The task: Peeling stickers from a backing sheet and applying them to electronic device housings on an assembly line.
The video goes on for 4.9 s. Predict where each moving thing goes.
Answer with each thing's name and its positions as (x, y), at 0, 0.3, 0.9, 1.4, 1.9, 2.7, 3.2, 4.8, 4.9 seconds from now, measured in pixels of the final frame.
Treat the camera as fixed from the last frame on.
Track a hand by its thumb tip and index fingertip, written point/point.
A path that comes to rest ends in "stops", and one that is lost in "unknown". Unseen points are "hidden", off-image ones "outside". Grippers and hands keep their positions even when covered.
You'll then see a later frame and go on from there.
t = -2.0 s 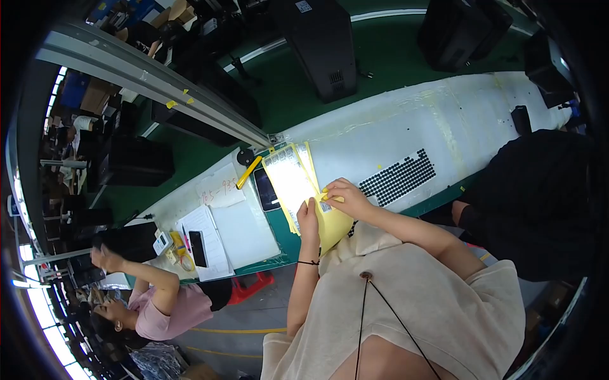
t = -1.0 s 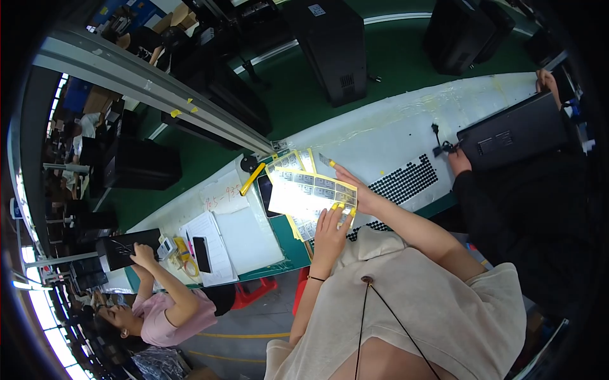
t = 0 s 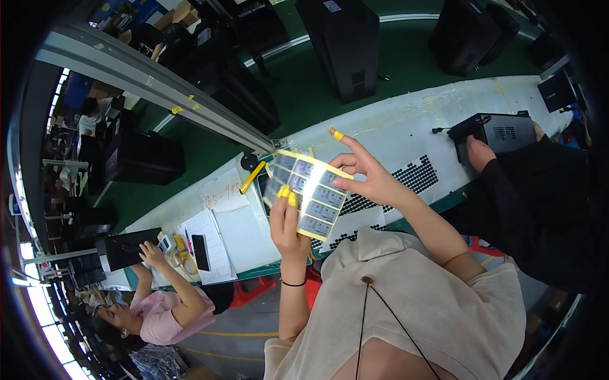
yellow label backing sheet: (306, 193) (336, 193) (342, 204) (341, 206) (341, 210) (347, 200) (344, 197) (331, 217) (331, 217)
silver label sticker: (331, 131) (342, 119) (312, 136) (309, 142) (314, 147) (350, 132) (352, 137) (330, 145) (329, 144)
left hand: (303, 211)/(296, 197) (307, 216)/(311, 190) (328, 196)/(327, 181) (327, 197)/(328, 183) (328, 201)/(332, 191) (335, 201)/(338, 195) (335, 204)/(334, 197) (311, 202)/(316, 204) (311, 202)/(315, 204)
right hand: (335, 186)/(332, 134) (340, 172)/(344, 123) (336, 193)/(330, 151) (332, 193)/(327, 153) (338, 192)/(335, 150) (348, 183)/(350, 137) (353, 185)/(350, 142) (349, 185)/(347, 152) (349, 185)/(346, 154)

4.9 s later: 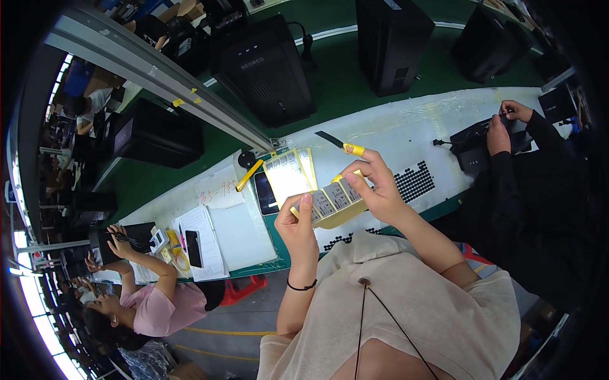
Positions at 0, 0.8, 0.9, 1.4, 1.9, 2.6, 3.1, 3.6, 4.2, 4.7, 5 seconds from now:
yellow label backing sheet: (335, 202) (329, 195) (328, 195) (312, 223) (306, 218) stops
black device housing: (264, 72) (264, 72) (264, 72) (264, 72) (280, 34) (325, 127) (324, 114) (340, 103) (356, 148) (358, 147) (355, 156)
silver label sticker: (329, 139) (334, 143) (334, 142) hidden hidden hidden hidden hidden (383, 115) (360, 154) (359, 155)
left hand: (308, 196)/(312, 199) (316, 191)/(314, 190) (316, 190)/(317, 188) (290, 209)/(284, 205) (276, 173)/(272, 166) (281, 166)/(293, 155) (300, 177)/(298, 156) (351, 188)/(290, 159) (352, 201)/(339, 185) (351, 197)/(341, 182) (347, 201)/(342, 190)
right hand: (347, 180)/(346, 149) (330, 182)/(334, 148) (330, 179)/(335, 145) (309, 47)/(332, 22) (300, 45)/(338, 26) (384, 113)/(376, 128) (380, 115)/(382, 108) (359, 91)/(358, 75) (392, 124)/(389, 113) (359, 144)/(354, 117) (359, 145)/(355, 115)

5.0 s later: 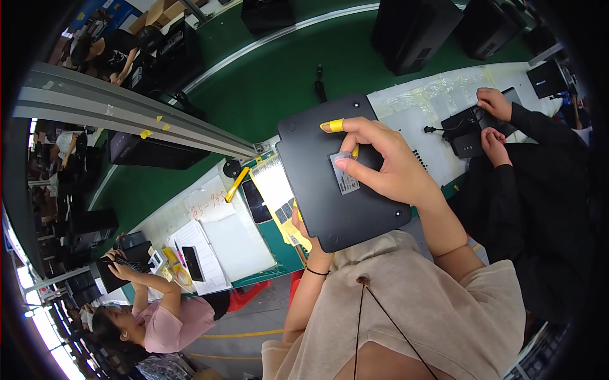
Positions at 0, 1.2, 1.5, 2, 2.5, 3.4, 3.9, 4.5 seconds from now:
left hand: (336, 207)/(330, 196) (329, 228)/(321, 216) (331, 230)/(328, 218) (334, 227)/(328, 215) (353, 231)/(353, 223) (353, 231)/(358, 223) (348, 235)/(348, 230) (309, 228)/(303, 226)
right hand: (344, 164)/(337, 131) (387, 115)/(383, 111) (375, 197)/(376, 191) (367, 208)/(370, 200) (373, 201)/(376, 194) (373, 212)/(373, 209) (382, 113)/(386, 107) (358, 105)/(360, 96)

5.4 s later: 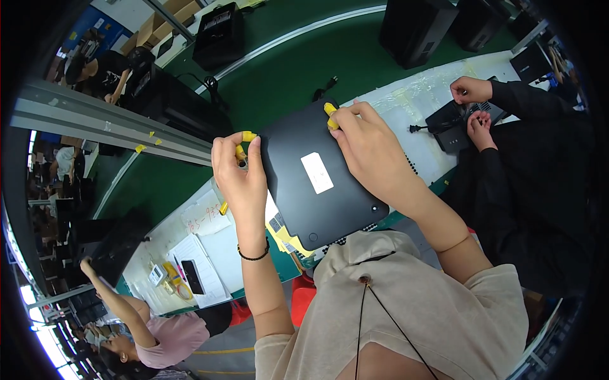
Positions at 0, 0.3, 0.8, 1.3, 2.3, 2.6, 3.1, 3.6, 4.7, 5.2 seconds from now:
black device housing: (319, 176) (319, 176) (319, 176) (319, 176) (319, 176) (319, 176) (319, 176) (319, 176) (312, 145) (291, 52)
left hand: (255, 141)/(245, 142) (260, 136)/(252, 136) (263, 157)/(264, 145) (259, 164)/(262, 145) (262, 235)/(248, 234) (274, 238)/(254, 239) (305, 234)/(285, 229) (306, 239)/(301, 239) (300, 223)/(256, 207) (279, 226)/(264, 215)
right hand: (338, 135)/(338, 126) (338, 133)/(340, 125) (342, 131)/(343, 123) (360, 171)/(364, 165) (374, 223)/(384, 205) (372, 220)/(380, 202) (368, 219)/(376, 199) (367, 219)/(375, 201) (322, 89)/(328, 72) (314, 21)/(326, 7)

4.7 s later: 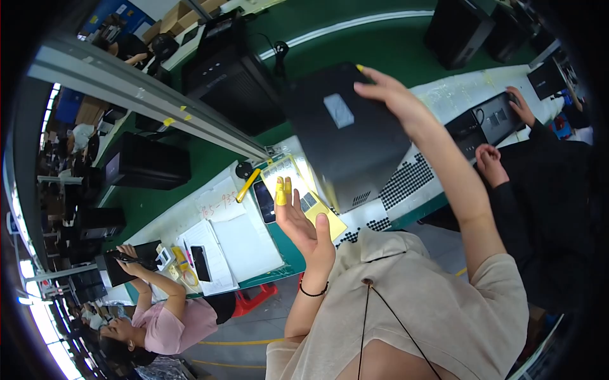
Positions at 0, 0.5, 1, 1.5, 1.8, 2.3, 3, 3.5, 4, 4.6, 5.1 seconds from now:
black device housing: (344, 133) (328, 46) (334, 31) (380, 47) stops
black device housing: (231, 90) (231, 90) (231, 90) (240, 70) (241, 65) (243, 70) (260, 92) (316, 138) (348, 125) (346, 146) (341, 139)
left hand: (323, 211)/(281, 191) (299, 214)/(284, 203) (313, 202)/(301, 191) (291, 191)/(285, 182) (286, 189)/(281, 180) (288, 192)/(284, 184) (253, 163)/(268, 159) (275, 167)/(286, 156) (343, 173)/(307, 137) (341, 211)/(307, 179) (300, 220)/(291, 205)
right hand: (353, 84)/(357, 70) (346, 21)/(357, 9) (343, 3)/outside (248, 50)/(266, 37) (258, 53)/(274, 40) (277, 70)/(288, 55) (303, 101)/(314, 77) (361, 122)/(352, 132) (368, 122)/(353, 121) (350, 125)/(340, 122) (386, 137)/(375, 138)

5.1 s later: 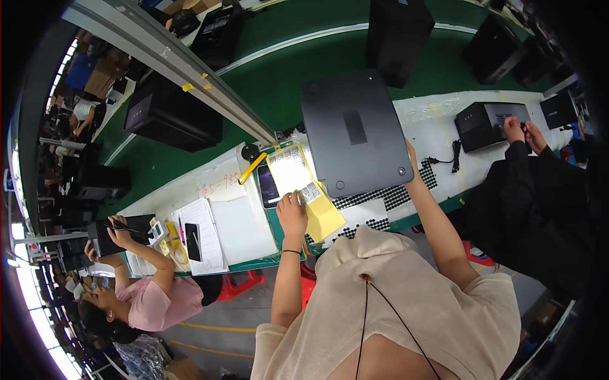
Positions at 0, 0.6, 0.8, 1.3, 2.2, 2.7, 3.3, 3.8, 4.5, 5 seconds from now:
yellow label backing sheet: (321, 213) (312, 207) (318, 245) (331, 242) (340, 231) (384, 237) (399, 236) (398, 235) (401, 234) (289, 211)
silver label sticker: hidden hidden hidden (355, 224) (359, 212) (385, 137) (357, 131) (357, 132) (355, 135) (346, 129)
left hand: (302, 208)/(296, 192) (303, 205)/(299, 202) (305, 241)/(301, 238) (321, 238)/(320, 237) (321, 224)/(324, 222) (362, 240)/(367, 230) (380, 240)/(382, 232) (379, 239)/(383, 231) (380, 238)/(385, 230) (256, 220)/(263, 214)
right hand: (398, 137)/(387, 137) (421, 149)/(420, 142) (371, 219)/(371, 212) (367, 221)/(361, 217) (366, 209)/(365, 203) (396, 123)/(394, 115) (352, 119)/(340, 94) (352, 119)/(340, 95) (354, 117)/(343, 97) (405, 149)/(404, 148)

